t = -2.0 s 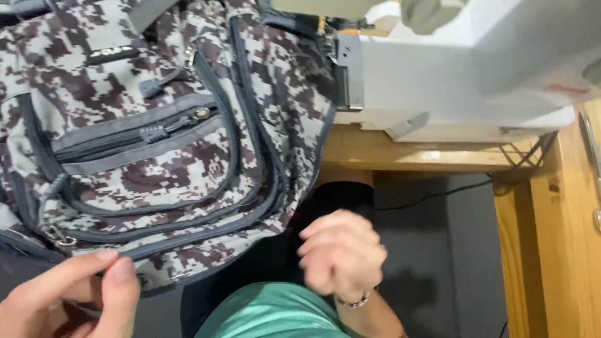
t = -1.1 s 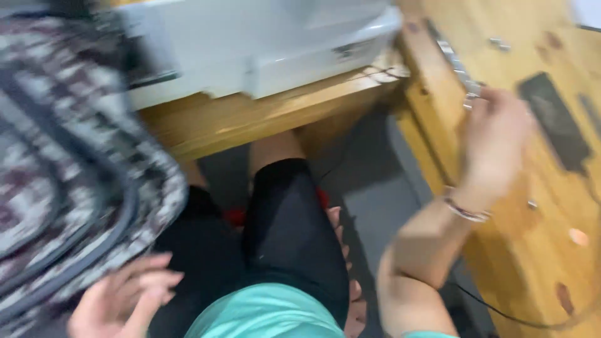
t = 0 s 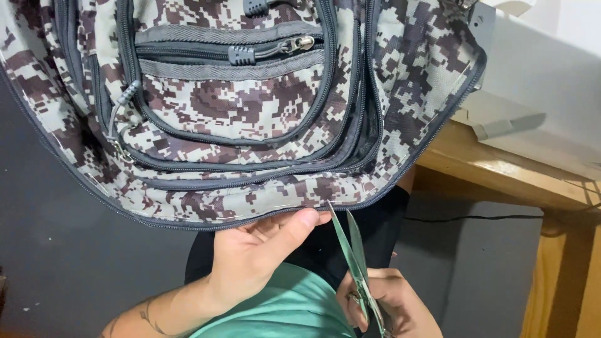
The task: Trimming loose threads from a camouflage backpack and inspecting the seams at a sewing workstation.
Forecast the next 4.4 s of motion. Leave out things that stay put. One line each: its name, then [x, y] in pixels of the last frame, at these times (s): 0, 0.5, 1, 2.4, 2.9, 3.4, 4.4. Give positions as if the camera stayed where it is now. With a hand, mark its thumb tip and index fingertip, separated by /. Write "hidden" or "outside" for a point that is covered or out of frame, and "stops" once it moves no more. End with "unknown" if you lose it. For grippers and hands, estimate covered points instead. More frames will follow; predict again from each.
camouflage backpack: [239, 56] [238, 55] [232, 54] hidden hidden [233, 85] [256, 61]
metal scissors: [362, 280] [364, 286] [567, 264] outside outside outside [328, 253]
right hand: outside/[359, 329] [360, 330]/[361, 319] [496, 277]/[502, 278] outside outside outside [320, 253]/[324, 244]

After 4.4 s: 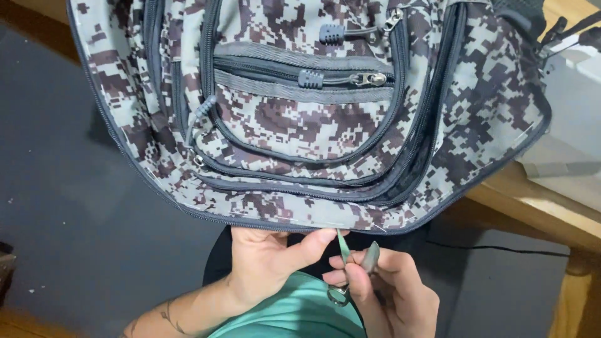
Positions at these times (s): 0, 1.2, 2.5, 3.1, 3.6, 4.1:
camouflage backpack: [310, 70] [310, 91] [317, 92] [291, 88] [282, 91] [278, 94]
metal scissors: [357, 270] [332, 283] [334, 266] [274, 243] [270, 247] [268, 248]
loose white thread: hidden [338, 236] [285, 243] [258, 241] [232, 239] hidden
left hand: [328, 232]/[324, 221] [326, 231]/[319, 220] [299, 241]/[283, 237] [225, 229]/[238, 234] [221, 230]/[232, 233] [185, 212]/[179, 202]
right hand: [351, 269]/[354, 261] [328, 280]/[334, 269] [336, 264]/[333, 248] [285, 240]/[276, 232] [294, 239]/[272, 246] [286, 259]/[274, 253]

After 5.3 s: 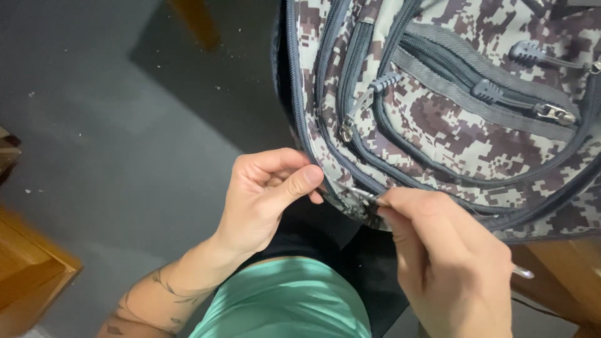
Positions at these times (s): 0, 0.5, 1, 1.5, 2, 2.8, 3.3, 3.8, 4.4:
camouflage backpack: [474, 89] [486, 85] [490, 80] [492, 71] stops
metal scissors: [372, 200] [348, 227] [360, 223] [345, 153] [311, 186] [335, 161] [335, 161] [324, 163] [316, 140]
loose white thread: [333, 188] [322, 206] [348, 211] [314, 177] [307, 181] [313, 180] [309, 184] [313, 193] [312, 194]
left hand: [318, 176]/[318, 180] [320, 171]/[317, 180] [297, 151]/[296, 135] [296, 127]/[297, 123] [296, 129]/[296, 130] [294, 131]/[294, 126] [300, 128]/[302, 134] [309, 131]/[308, 135] [313, 134]/[306, 134]
right hand: [395, 208]/[386, 200] [370, 233]/[360, 228] [385, 241]/[379, 234] [352, 170]/[357, 153] [331, 202]/[325, 192] [347, 180]/[344, 164] [341, 171]/[338, 165] [341, 180]/[333, 171] [341, 164]/[328, 121]

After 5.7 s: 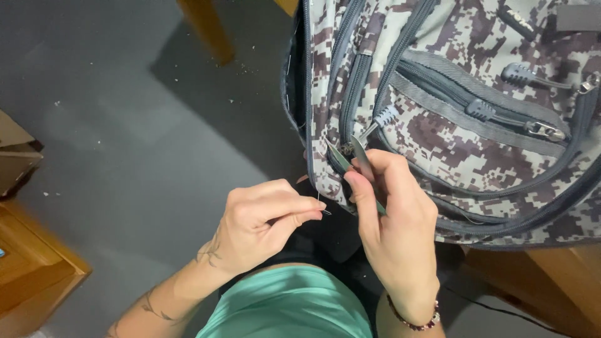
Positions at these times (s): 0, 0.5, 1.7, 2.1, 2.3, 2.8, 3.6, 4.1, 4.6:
metal scissors: [359, 169] [357, 167] [320, 193] [318, 193] [334, 189] [349, 180] [358, 182] [364, 141] [359, 140]
loose white thread: [321, 206] [312, 217] [299, 213] [304, 225] [292, 207] [213, 150] hidden hidden hidden
left hand: [315, 211]/[320, 209] [303, 222]/[311, 230] [286, 212]/[296, 219] [284, 214]/[293, 225] [274, 196]/[283, 200] [199, 144]/[209, 124] [291, 145]/[302, 130] [315, 160]/[308, 101] [314, 163]/[307, 103]
right hand: [355, 176]/[363, 168] [353, 170]/[361, 163] [339, 211]/[328, 186] [363, 208]/[326, 189] [361, 199]/[343, 182] [364, 193]/[359, 175] [357, 191]/[369, 184] [359, 149]/[373, 135] [359, 147]/[369, 133]

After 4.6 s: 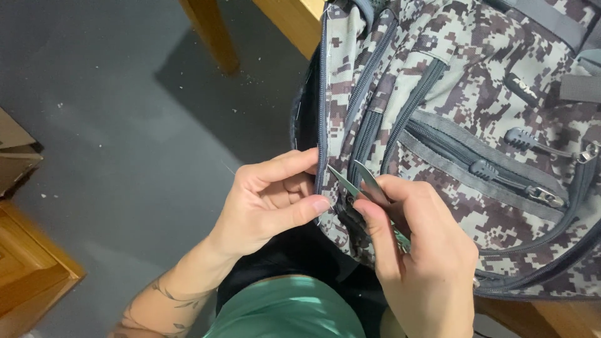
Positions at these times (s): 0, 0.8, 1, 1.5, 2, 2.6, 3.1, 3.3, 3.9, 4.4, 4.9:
camouflage backpack: [484, 150] [485, 149] [484, 150] [486, 151] [489, 150] [490, 149] [491, 150] [493, 150] [496, 151] [495, 151] [495, 134]
metal scissors: [368, 194] [366, 199] [367, 199] [363, 192] [368, 191] [352, 182] [354, 182] [352, 182] [345, 179] [409, 170] [375, 149]
left hand: [321, 209]/[318, 153] [321, 205]/[319, 152] [321, 205]/[318, 155] [323, 204]/[320, 156] [325, 198]/[331, 161] [324, 181]/[326, 182] [327, 182]/[325, 190] [326, 182]/[324, 191] [324, 178]/[322, 188] [323, 176]/[318, 156] [327, 150]/[325, 111]
right hand: [367, 202]/[378, 189] [368, 204]/[376, 195] [367, 204]/[376, 193] [364, 199]/[371, 190] [370, 197]/[375, 186] [375, 190]/[357, 166] [374, 189]/[360, 166] [378, 187]/[357, 167] [379, 186]/[348, 167] [399, 177]/[417, 155] [359, 149]/[374, 151]

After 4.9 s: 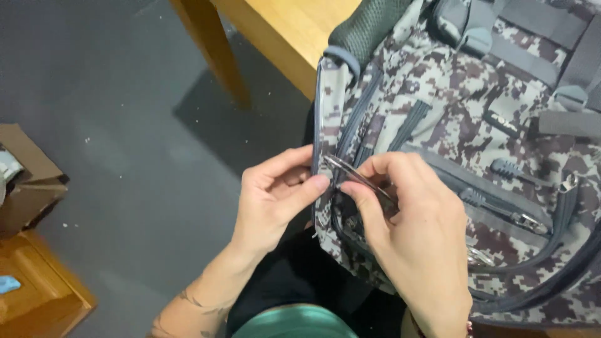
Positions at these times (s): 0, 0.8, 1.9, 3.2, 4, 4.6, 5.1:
metal scissors: [366, 183] [361, 181] [362, 179] [373, 136] [373, 138] [378, 132] [375, 129]
left hand: [326, 183]/[323, 148] [323, 186]/[320, 149] [324, 189]/[319, 157] [328, 154]/[322, 118] [331, 155]/[327, 124] [332, 158]/[331, 137] [333, 162]/[329, 143]
right hand: [352, 183]/[366, 185] [346, 180]/[356, 182] [342, 175]/[351, 175] [350, 141]/[363, 128] [350, 136]/[364, 133] [355, 127]/[365, 128] [352, 129]/[364, 128]

